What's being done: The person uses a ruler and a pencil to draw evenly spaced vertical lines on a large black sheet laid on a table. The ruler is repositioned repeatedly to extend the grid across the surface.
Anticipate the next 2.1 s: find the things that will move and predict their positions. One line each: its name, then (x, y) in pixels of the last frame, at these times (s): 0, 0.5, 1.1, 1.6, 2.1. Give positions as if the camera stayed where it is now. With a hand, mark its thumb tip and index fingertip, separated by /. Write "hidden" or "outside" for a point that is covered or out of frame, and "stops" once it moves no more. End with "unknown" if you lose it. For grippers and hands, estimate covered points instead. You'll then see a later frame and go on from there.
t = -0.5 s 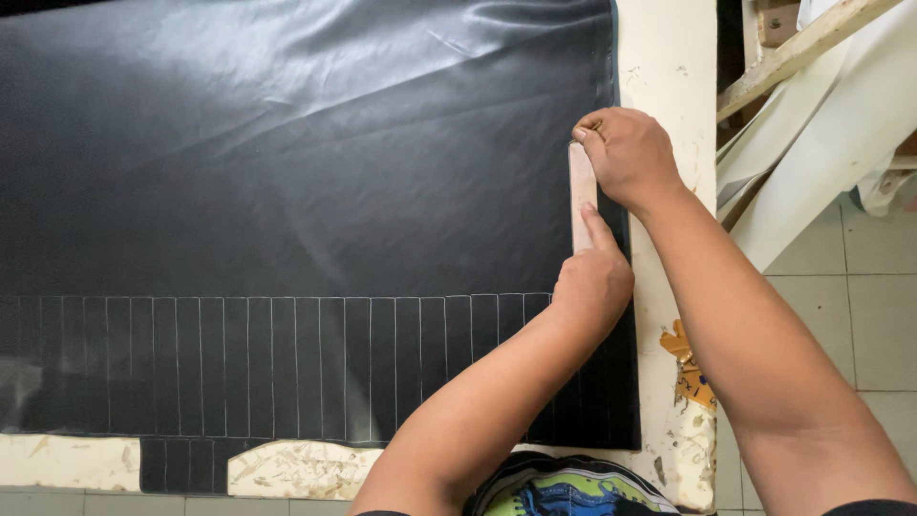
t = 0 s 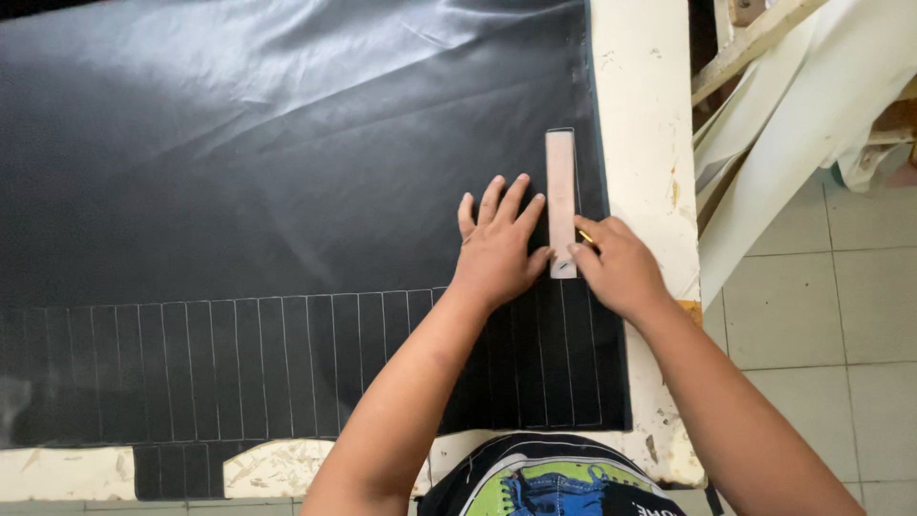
pale pink flat ruler strip: (562, 204) (539, 205) stops
yellow marking pencil: (586, 236) (578, 241) (580, 243) (580, 247) (583, 267)
right hand: (575, 247)/(576, 221) (568, 253)/(555, 218) (567, 254)/(556, 220) (560, 259)/(557, 222) (566, 268)/(560, 266)

